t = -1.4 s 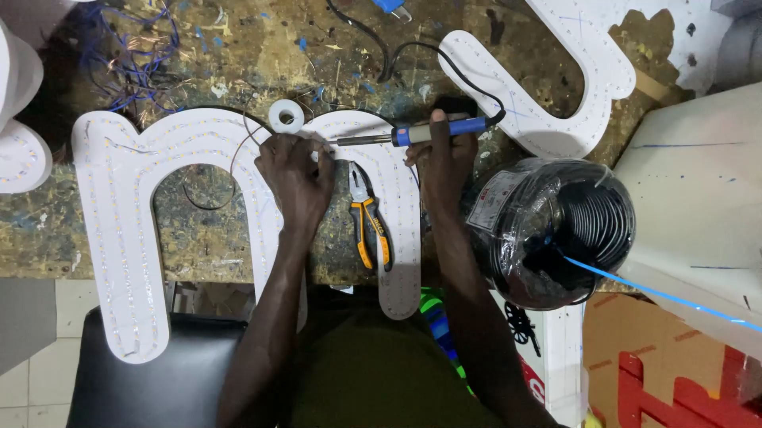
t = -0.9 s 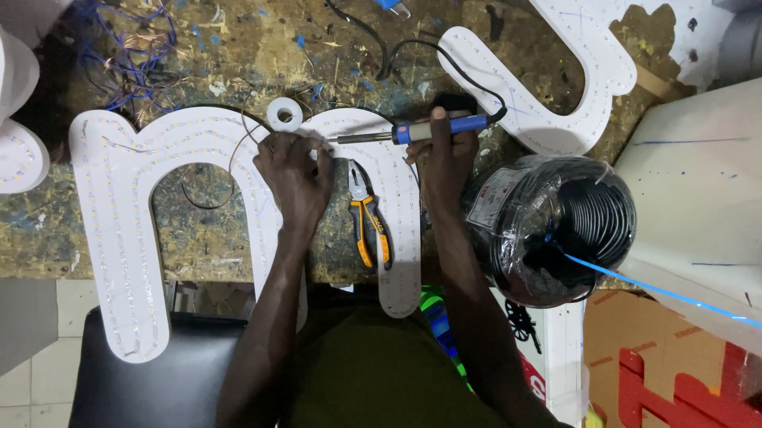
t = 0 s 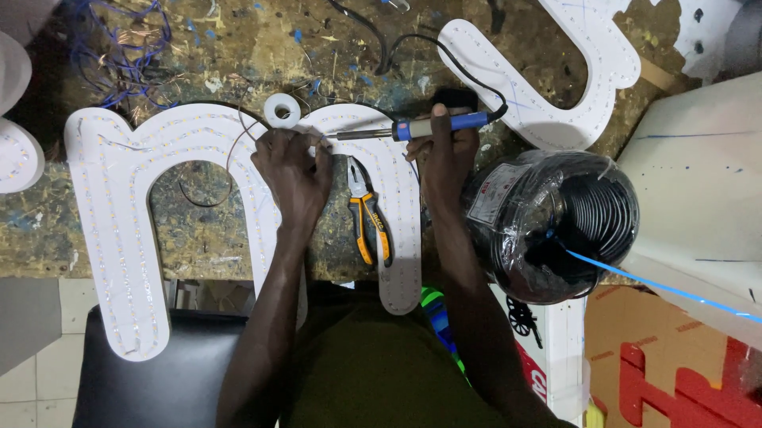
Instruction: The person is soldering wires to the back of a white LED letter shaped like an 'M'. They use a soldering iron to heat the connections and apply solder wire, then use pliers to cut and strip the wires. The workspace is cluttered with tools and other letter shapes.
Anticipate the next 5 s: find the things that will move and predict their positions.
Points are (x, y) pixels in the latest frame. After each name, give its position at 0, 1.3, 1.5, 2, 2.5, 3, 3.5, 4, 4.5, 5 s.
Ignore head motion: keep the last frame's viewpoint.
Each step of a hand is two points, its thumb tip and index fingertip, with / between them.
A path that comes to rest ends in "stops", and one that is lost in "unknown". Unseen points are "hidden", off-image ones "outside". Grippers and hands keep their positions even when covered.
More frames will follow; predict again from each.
blue and grey soldering iron: (411, 128) (436, 36) (439, 12) (434, 6) stops
right hand: (440, 115)/(423, 120) (409, 70)/(419, 27) (409, 51)/(422, 7) (341, 149)/(329, 132) (338, 150)/(332, 140) (332, 146)/(334, 139) (346, 137)/(344, 130) (333, 142)/(333, 138) (334, 142)/(339, 143) (342, 139)/(334, 125)

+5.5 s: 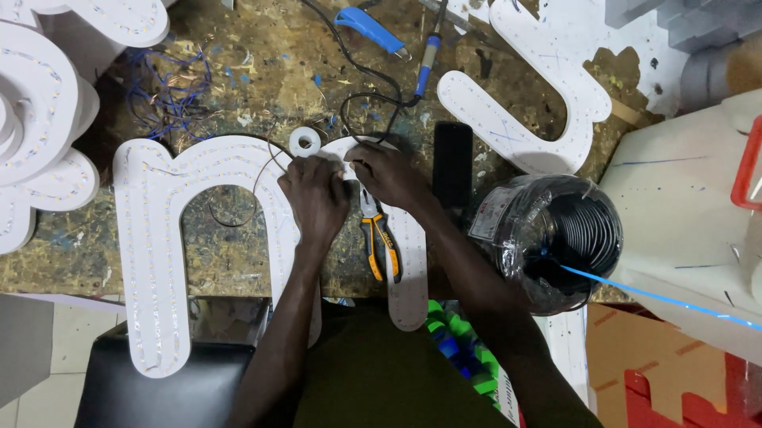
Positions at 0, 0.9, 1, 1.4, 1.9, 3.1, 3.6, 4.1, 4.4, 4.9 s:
blue and grey soldering iron: (429, 52) (429, 52) (429, 52) (429, 52) (429, 52) (429, 52) (429, 52) (429, 52) (434, 49) (443, 40)
right hand: (351, 161)/(344, 157) (346, 172)/(347, 165) (345, 172)/(347, 164) (344, 168)/(346, 158) (345, 166)/(346, 152) (349, 167)/(344, 161) (352, 165)/(344, 161) (400, 146)/(396, 135) (442, 94)/(435, 51) (449, 68)/(437, 51)

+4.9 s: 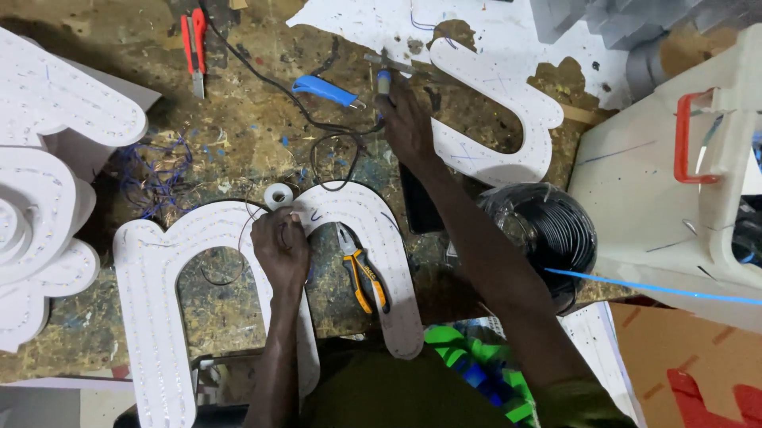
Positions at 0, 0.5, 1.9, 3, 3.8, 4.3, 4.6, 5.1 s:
blue and grey soldering iron: (385, 86) (448, 110) (378, 167) (370, 169) (369, 169) (369, 168) (371, 167) (384, 148)
left hand: (292, 218)/(292, 214) (319, 176)/(329, 156) (301, 214)/(301, 214) (303, 215)/(303, 216) (305, 214)/(304, 215) (305, 213)/(305, 212) (301, 210)/(300, 217) (296, 228)/(301, 223)
right hand: (393, 108)/(377, 96) (474, 57)/(470, 87) (395, 137)/(387, 152) (389, 140)/(379, 153) (385, 139)/(377, 152) (380, 139)/(375, 154) (384, 138)/(376, 152) (415, 130)/(400, 136)

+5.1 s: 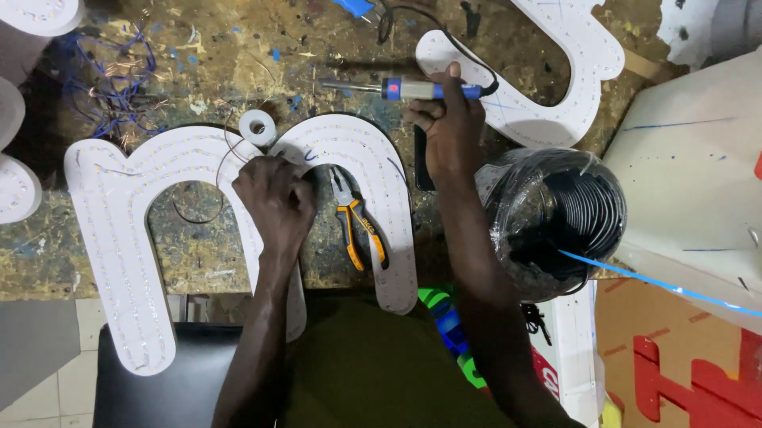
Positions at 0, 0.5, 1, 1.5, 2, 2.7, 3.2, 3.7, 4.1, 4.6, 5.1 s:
blue and grey soldering iron: (407, 89) (410, 115) (411, 122) (410, 124) (408, 132) (399, 142) (397, 142) (399, 142) (402, 143) (396, 144) (393, 142)
left hand: (291, 181)/(297, 176) (305, 157)/(304, 149) (307, 158)/(307, 152) (272, 168)/(272, 163) (299, 158)/(300, 155) (303, 151)/(300, 156) (304, 152)/(304, 152) (299, 162)/(299, 156) (302, 157)/(303, 149) (306, 155)/(305, 153) (304, 151)/(300, 155)
right hand: (454, 75)/(431, 78) (456, 102)/(431, 107) (455, 110)/(432, 112) (453, 113)/(431, 116) (449, 119)/(429, 124) (434, 125)/(418, 132) (429, 127)/(415, 134) (433, 128)/(417, 134) (438, 129)/(421, 133) (432, 129)/(417, 135) (425, 130)/(415, 134)

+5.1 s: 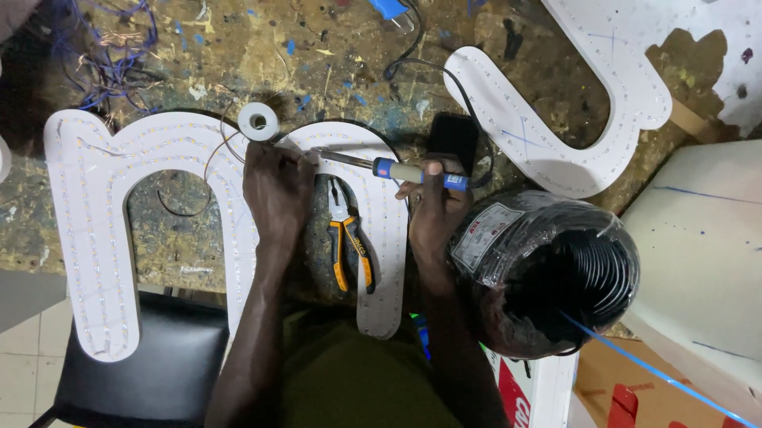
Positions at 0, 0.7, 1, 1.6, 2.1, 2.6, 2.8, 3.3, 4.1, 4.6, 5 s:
blue and grey soldering iron: (398, 171) (397, 171) (397, 171) (397, 170) (404, 169) (408, 172) (410, 171) (413, 175) (419, 175) (423, 191) (433, 215)
left hand: (302, 160)/(297, 164) (301, 160)/(294, 162) (299, 161)/(294, 162) (297, 162)/(295, 162) (296, 163)/(295, 160) (295, 165)/(294, 163) (294, 165)/(292, 163) (297, 159)/(295, 159) (298, 167)/(300, 158) (292, 158)/(289, 156) (285, 163)/(284, 159)
right hand: (435, 165)/(423, 166) (434, 164)/(420, 165) (432, 163)/(419, 165) (435, 164)/(422, 165) (446, 165)/(430, 167) (451, 169)/(434, 170) (453, 168)/(435, 169) (460, 170)/(440, 170) (467, 174)/(443, 175) (462, 195)/(437, 194) (404, 224)/(417, 207)

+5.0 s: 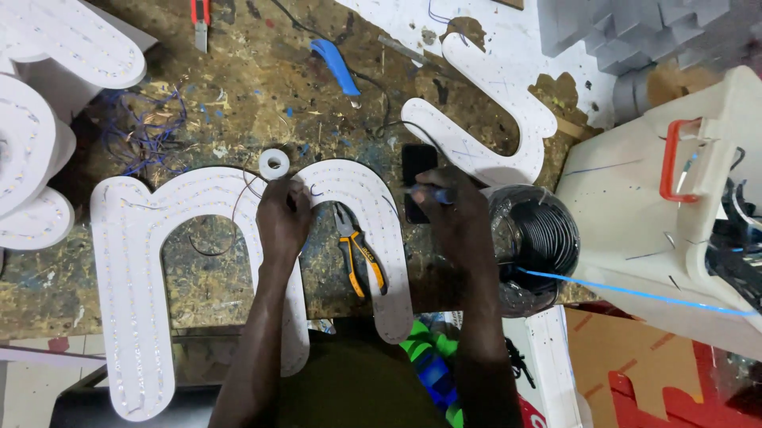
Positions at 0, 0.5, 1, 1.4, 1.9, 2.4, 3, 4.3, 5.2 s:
blue and grey soldering iron: (429, 194) (402, 143) (398, 96) (398, 104) stops
thin brown wire: (233, 214) (233, 214) (233, 214) (227, 210) (231, 208) (236, 215) (242, 215) (228, 220) (226, 198)
thin blue wire: hidden hidden hidden hidden (273, 219) (280, 216) (288, 213) (277, 216) (276, 216)
left hand: (300, 191)/(298, 189) (298, 197)/(299, 195) (296, 200)/(297, 196) (265, 186)/(266, 187) (227, 216)/(228, 217) (297, 223)/(297, 219) (240, 225)/(237, 226) (286, 237)/(289, 234) (219, 183)/(212, 189)
right hand: (415, 192)/(421, 179) (385, 178)/(383, 157) (383, 130)/(389, 98) (367, 182)/(365, 165) (309, 205)/(295, 200) (393, 213)/(390, 201) (406, 198)/(406, 197) (391, 210)/(388, 209) (308, 212)/(299, 200)

